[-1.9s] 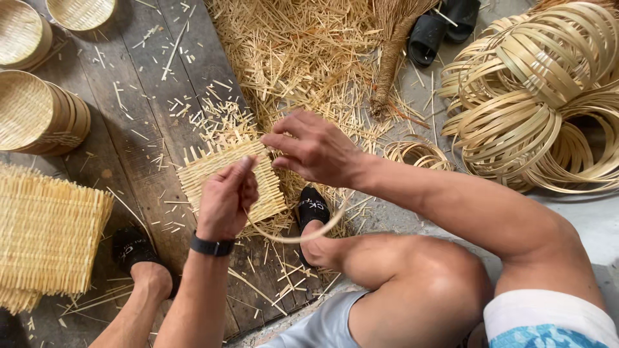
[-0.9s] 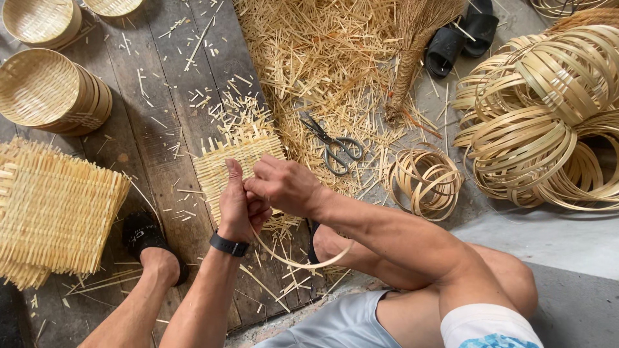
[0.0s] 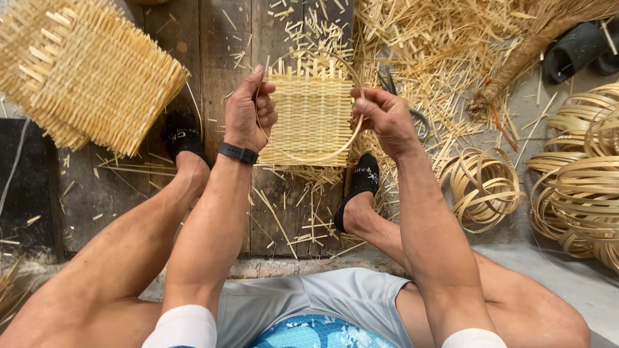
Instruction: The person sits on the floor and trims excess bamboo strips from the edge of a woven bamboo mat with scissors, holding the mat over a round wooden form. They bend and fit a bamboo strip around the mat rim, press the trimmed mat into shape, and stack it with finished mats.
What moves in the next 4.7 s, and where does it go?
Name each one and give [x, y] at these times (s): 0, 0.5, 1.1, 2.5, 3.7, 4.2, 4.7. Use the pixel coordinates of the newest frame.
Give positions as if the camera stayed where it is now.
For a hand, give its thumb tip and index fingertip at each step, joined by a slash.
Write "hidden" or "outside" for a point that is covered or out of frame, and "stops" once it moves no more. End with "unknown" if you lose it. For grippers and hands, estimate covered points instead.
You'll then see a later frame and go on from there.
woven bamboo mat: [307, 118] [307, 118] [307, 118] [313, 115] [315, 128] [319, 129] [322, 114]
thin bamboo ring: [309, 108] [305, 128] [306, 124] [314, 127] hidden hidden hidden
large metal scissors: [404, 104] [404, 104] [404, 104] [404, 104] [393, 115] [406, 180] [410, 102]
left hand: [256, 72]/[263, 85] [268, 127]/[264, 123] [269, 128]/[267, 121] [308, 92]/[308, 91] [304, 167]/[320, 152] [330, 169]/[322, 119] [332, 151]/[329, 108]
right hand: [360, 99]/[352, 96] [340, 120]/[342, 114] [341, 115]/[341, 114] [291, 164]/[289, 132] [395, 145]/[406, 133] [407, 188]/[407, 179] [401, 111]/[412, 120]

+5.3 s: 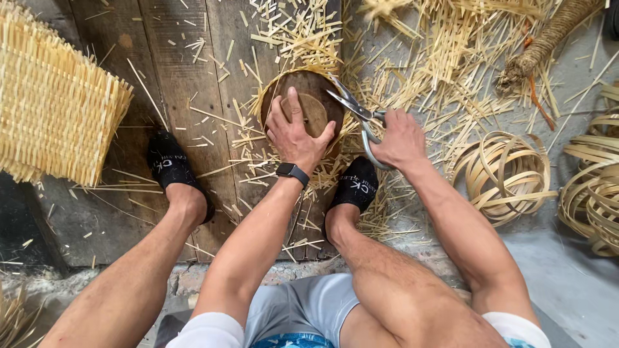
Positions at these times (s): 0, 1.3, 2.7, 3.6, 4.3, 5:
woven bamboo mat: [301, 112] [301, 122] [297, 124] [298, 121] [298, 128] [303, 135]
round dark wooden form: [302, 113] [302, 123] [299, 124] [299, 122] [299, 129] [303, 138]
large metal scissors: [364, 116] [362, 101] [361, 108] [358, 104] [362, 106] [402, 85]
left hand: [332, 125]/[291, 87] [314, 158]/[311, 97] [325, 140]/[282, 96] [320, 147]/[300, 94] [298, 166]/[324, 127] [306, 91]/[297, 90]
right hand: [365, 137]/[391, 125] [383, 97]/[396, 105] [380, 95]/[390, 107] [365, 112]/[389, 100] [380, 101]/[392, 109] [341, 134]/[343, 126]

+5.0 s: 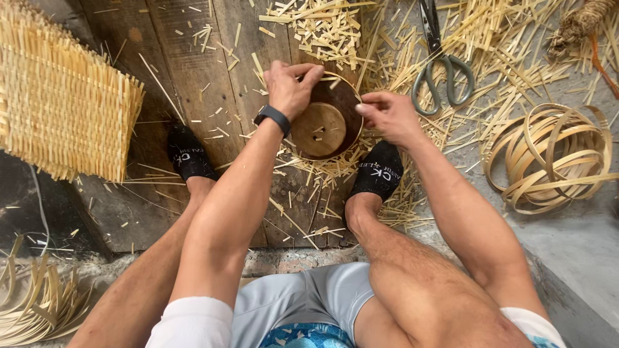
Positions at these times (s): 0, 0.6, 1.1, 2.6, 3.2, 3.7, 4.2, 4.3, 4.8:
woven bamboo mat: [322, 116] [320, 113] [325, 110] [332, 90] [273, 111] hidden hidden hidden hidden
thin bamboo ring: [322, 116] [320, 113] [325, 110] [333, 92] [273, 111] hidden hidden hidden hidden
round dark wooden form: [322, 120] [320, 116] [324, 109] [336, 108] [392, 115] [347, 111] [308, 90] [309, 90] [308, 84]
woven bamboo mat: [63, 102] [63, 102] [63, 102] [63, 102] [63, 102] [63, 102] [43, 80] stops
left hand: [323, 68]/[313, 66] [283, 96]/[281, 102] [290, 120]/[292, 118] [312, 122]/[308, 89] [242, 122]/[247, 124] [324, 89]/[331, 97] [140, 104]/[72, 68] [137, 111]/[101, 93] [133, 125]/[94, 107]
right hand: [364, 113]/[366, 104] [356, 123]/[357, 121] [361, 126]/[357, 125] [347, 106]/[327, 107] [432, 109]/[398, 93] [387, 98]/[351, 96] [340, 98]/[336, 102] [342, 98]/[337, 105] [363, 105]/[354, 113]

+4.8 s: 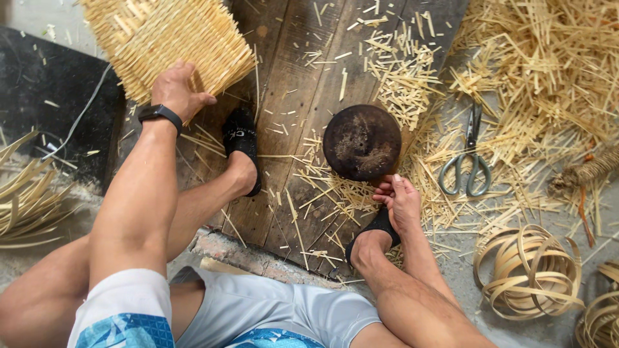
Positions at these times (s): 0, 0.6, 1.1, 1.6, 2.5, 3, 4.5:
woven bamboo mat: [182, 39] [183, 46] [187, 49] [282, 64] [366, 151] stops
small bundle of bamboo rings: [528, 273] [528, 273] [528, 273] [528, 273] [528, 273] [531, 284] [538, 297]
left hand: [213, 104]/[193, 77] [211, 102]/[188, 77] [166, 88]/[162, 88] [217, 73]/[199, 57] [320, 149]/[309, 131] [372, 205]/[387, 206] [397, 144]/[404, 178]
right hand: [397, 176]/[386, 180] [400, 176]/[391, 178] [401, 175]/[392, 176] [416, 172]/[404, 170] [387, 172]/[394, 171] [522, 272]/[550, 278] [405, 176]/[423, 170]

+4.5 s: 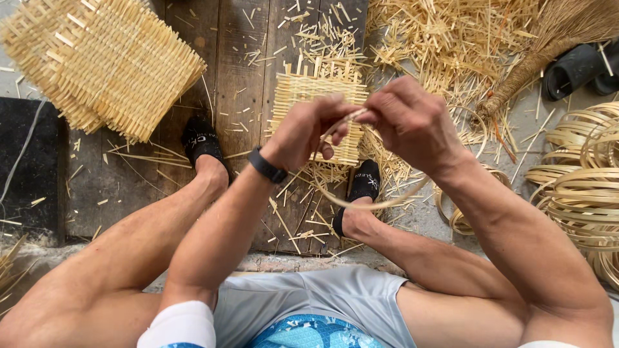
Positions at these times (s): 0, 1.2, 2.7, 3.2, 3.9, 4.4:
woven bamboo mat: [317, 111] [317, 111] [317, 111] [333, 126] stops
thin bamboo ring: [370, 158] [324, 128] [308, 135] [313, 141] [321, 140] [323, 139]
left hand: [340, 92]/[353, 122] [290, 69]/[287, 84] [275, 124]/[271, 122] [290, 110]/[295, 98] [317, 106]/[320, 104] [317, 105]/[319, 105]
right hand: [353, 114]/[365, 105] [378, 90]/[355, 106] [340, 132]/[344, 128] [302, 168]/[306, 122] [289, 171]/[292, 139] [291, 161]/[291, 133]

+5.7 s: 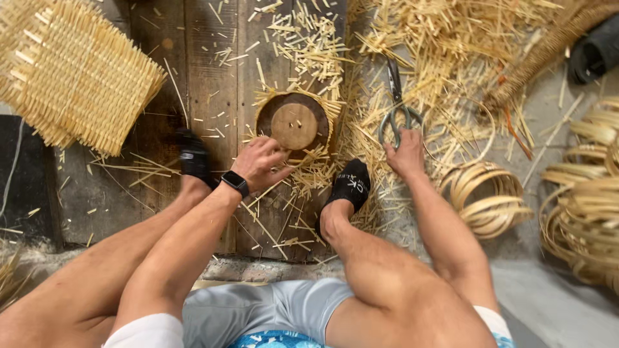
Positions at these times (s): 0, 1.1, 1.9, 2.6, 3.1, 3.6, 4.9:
round dark wooden form: [293, 126] [299, 130] [306, 137] [298, 134] [300, 134] [303, 136] [296, 137]
large metal scissors: [398, 104] [360, 148] [350, 128] [368, 133] [374, 148] [372, 142] [349, 126]
woven bamboo mat: [295, 123] [299, 130] [305, 136] [299, 134] [300, 134] [303, 136] [296, 137]
left hand: [288, 164]/[285, 153] [312, 157]/[301, 110] [310, 167]/[320, 126] [319, 159]/[297, 111] [319, 157]/[287, 115] [323, 162]/[293, 117] [316, 160]/[295, 111]
right hand: [385, 145]/[400, 130] [343, 163]/[358, 167] [361, 134]/[378, 133] [373, 150]/[390, 133] [367, 160]/[381, 151] [371, 154]/[394, 141] [357, 139]/[378, 123]

